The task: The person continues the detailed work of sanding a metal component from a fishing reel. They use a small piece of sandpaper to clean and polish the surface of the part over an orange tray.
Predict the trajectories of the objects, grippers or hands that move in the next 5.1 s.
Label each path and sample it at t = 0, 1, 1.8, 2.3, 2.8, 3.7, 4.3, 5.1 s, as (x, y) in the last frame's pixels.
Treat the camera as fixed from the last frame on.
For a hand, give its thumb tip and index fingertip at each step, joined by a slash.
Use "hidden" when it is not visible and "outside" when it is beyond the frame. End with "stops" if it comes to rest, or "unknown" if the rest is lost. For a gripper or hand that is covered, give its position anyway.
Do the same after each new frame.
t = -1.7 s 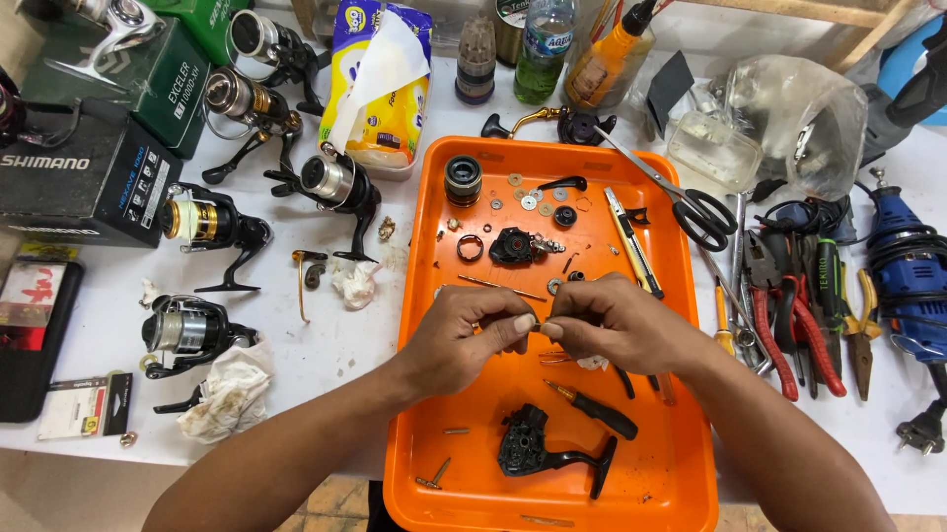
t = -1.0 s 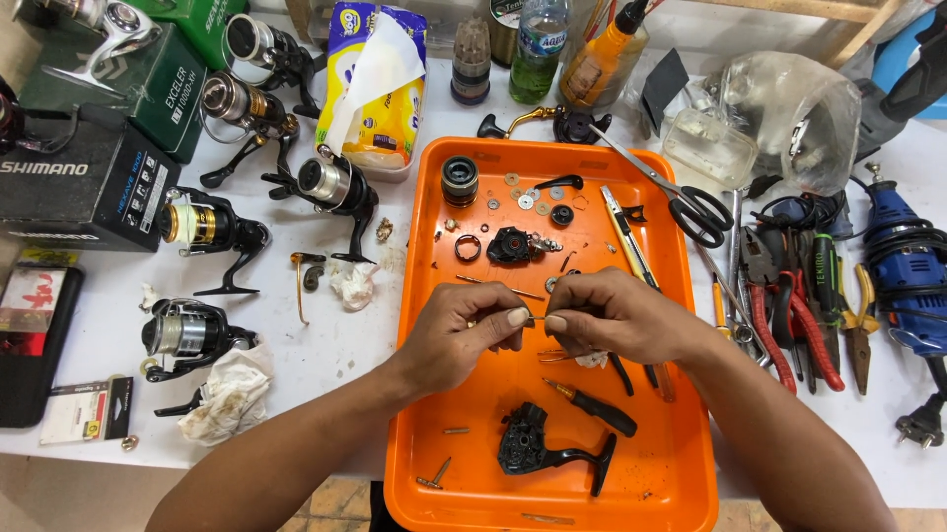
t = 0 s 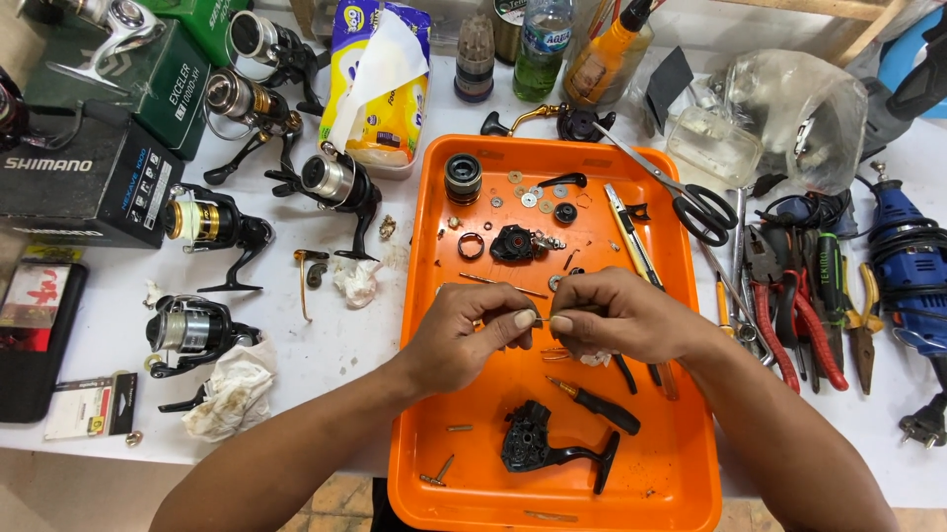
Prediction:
small thin metal pin: (542, 321) (540, 315) (544, 319) (545, 311) (534, 302) (533, 307) (535, 305) (544, 326)
small piece of sandpaper: hidden (560, 344) (563, 346) (576, 323) (562, 318) (552, 306) (557, 305) hidden
left hand: (530, 313)/(537, 330) (529, 307)/(538, 320) (533, 314)/(539, 327) (524, 307)/(533, 318) (519, 302)/(523, 312) (522, 300)/(533, 311) (522, 296)/(537, 308) (535, 320)/(545, 337)
right hand: (555, 323)/(548, 341) (551, 316)/(547, 336) (551, 321)/(555, 333) (574, 294)/(555, 302) (556, 301)/(555, 291) (545, 317)/(544, 335) (571, 299)/(553, 315) (561, 326)/(561, 331)

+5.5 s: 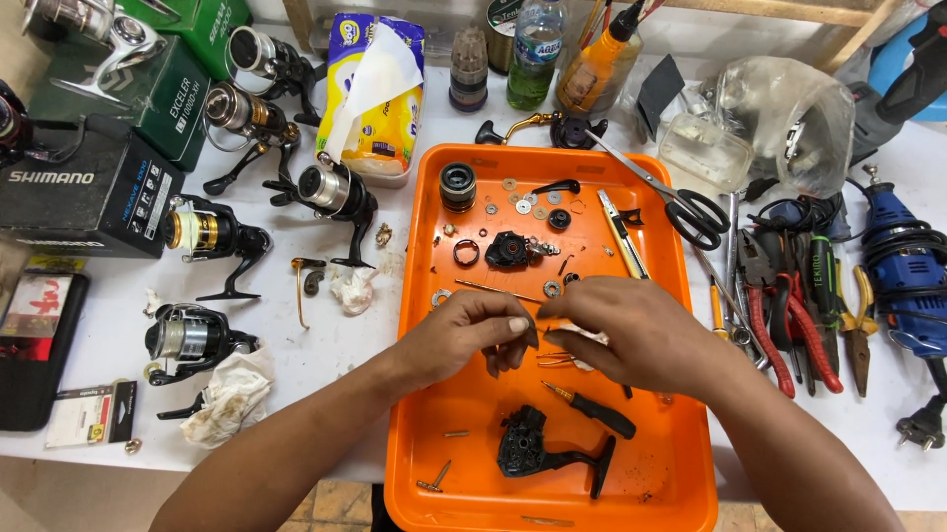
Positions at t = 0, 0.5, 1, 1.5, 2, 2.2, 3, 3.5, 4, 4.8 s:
small thin metal pin: (536, 328) (532, 322) (535, 334) (526, 303) (530, 324) (532, 330) (531, 335) (533, 340) (524, 340) (536, 348)
small piece of sandpaper: hidden (546, 328) (544, 339) (555, 309) (555, 345) (540, 328) (537, 335) (542, 339) (531, 342) (539, 355)
left hand: (525, 322)/(536, 341) (521, 315)/(533, 335) (523, 327)/(535, 351) (507, 303)/(518, 325) (520, 315)/(530, 335) (526, 321)/(540, 342) (526, 327)/(535, 351) (529, 337)/(536, 362) (529, 332)/(534, 359) (529, 344)/(541, 366)
right hand: (553, 328)/(543, 318) (547, 327)/(553, 332) (550, 333)/(538, 349) (562, 304)/(541, 287) (536, 320)/(543, 332) (540, 330)/(540, 344) (543, 339)/(536, 343) (546, 343)/(538, 359) (545, 347)/(543, 356) (546, 359)/(537, 369)

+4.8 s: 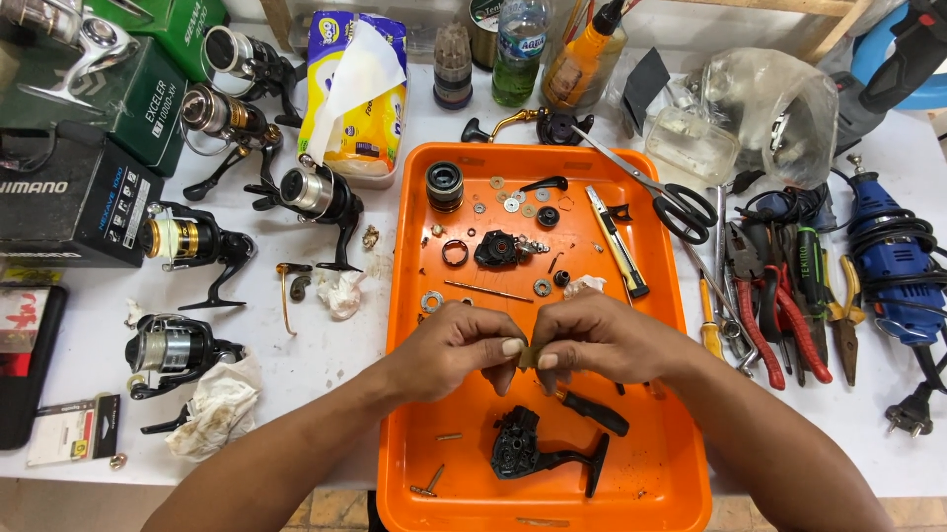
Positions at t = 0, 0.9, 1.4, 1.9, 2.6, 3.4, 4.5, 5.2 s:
small thin metal pin: (525, 347) (513, 316) (517, 322) (508, 305) (521, 329) (528, 338) (523, 326) (515, 323)
small piece of sandpaper: (528, 355) (526, 305) (523, 301) (535, 279) (517, 307) (521, 306) (530, 302) (523, 316)
left hand: (518, 344)/(531, 365) (504, 315)/(507, 339) (511, 327)/(511, 347) (496, 310)/(503, 323) (512, 339)/(519, 344) (523, 352)/(523, 355) (521, 344)/(515, 332) (511, 323)/(523, 347)
right hand: (536, 358)/(526, 369) (532, 312)/(540, 324) (530, 310)/(536, 326) (554, 283)/(528, 286) (528, 315)/(516, 305) (533, 314)/(526, 306) (531, 315)/(521, 312) (531, 319)/(508, 306)

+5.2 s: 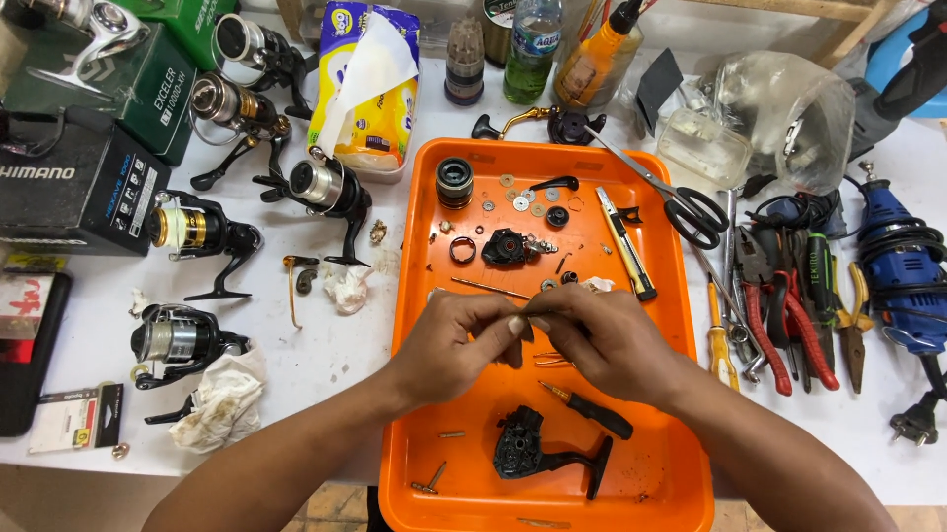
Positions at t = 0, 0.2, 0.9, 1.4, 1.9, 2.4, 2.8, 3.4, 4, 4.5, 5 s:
small thin metal pin: (525, 321) (530, 326) (534, 319) (530, 327) (533, 315) (536, 322) (549, 332) hidden hidden hidden hidden
small piece of sandpaper: (533, 313) (537, 318) (556, 302) (535, 310) (537, 296) (535, 294) (546, 286) (545, 344) (545, 344) (545, 344) hidden
crumpled stained white tissue: (598, 285) (598, 285) (598, 285) (598, 285) (598, 285) (598, 285) (598, 285) (588, 320) (554, 296) (549, 327) (554, 344)
left hand: (522, 321)/(533, 345) (521, 329)/(531, 353) (519, 316)/(530, 340) (527, 321)/(542, 344) (520, 326)/(520, 319) (530, 342)/(525, 328) (536, 349)/(539, 335) (507, 332)/(503, 333) (545, 345)/(550, 317) (523, 330)/(529, 346) (536, 334)/(527, 350)
right hand: (542, 317)/(519, 303) (543, 328)/(524, 311) (562, 314)/(551, 295) (539, 318)/(530, 296) (544, 312)/(535, 292) (542, 303)/(533, 296) (551, 296)/(543, 292) (597, 340)/(588, 328) (571, 335)/(559, 317) (538, 337)/(538, 319) (550, 319)/(557, 339)

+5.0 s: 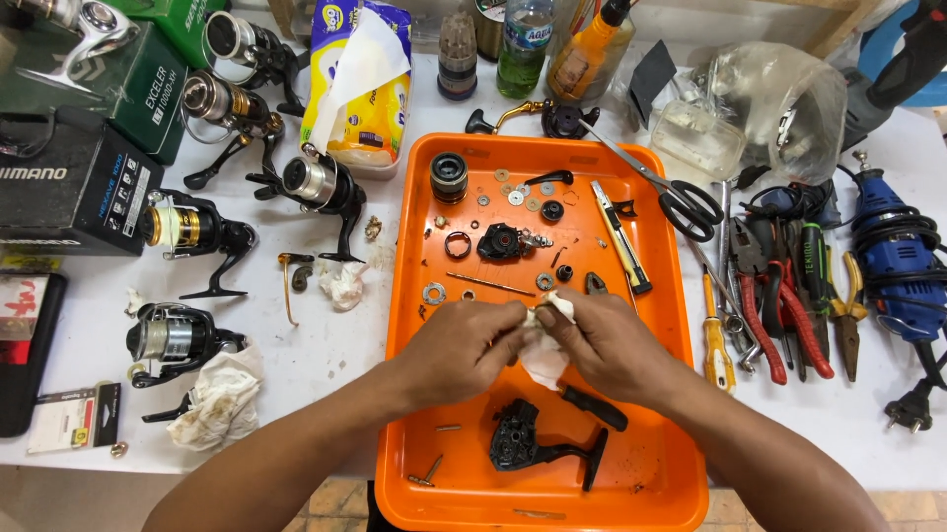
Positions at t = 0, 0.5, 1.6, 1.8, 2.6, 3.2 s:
crumpled stained white tissue: (546, 340) (552, 317) (536, 323) (534, 324) (530, 338) (535, 318)
left hand: (528, 330)/(520, 346) (547, 346)/(518, 320) (524, 314)/(510, 338) (524, 321)/(512, 341) (531, 315)/(516, 350) (502, 360)/(506, 326)
right hand: (543, 315)/(550, 335) (555, 308)/(539, 306) (540, 330)/(546, 332) (543, 327)/(553, 337) (536, 325)/(550, 340) (550, 330)/(571, 327)

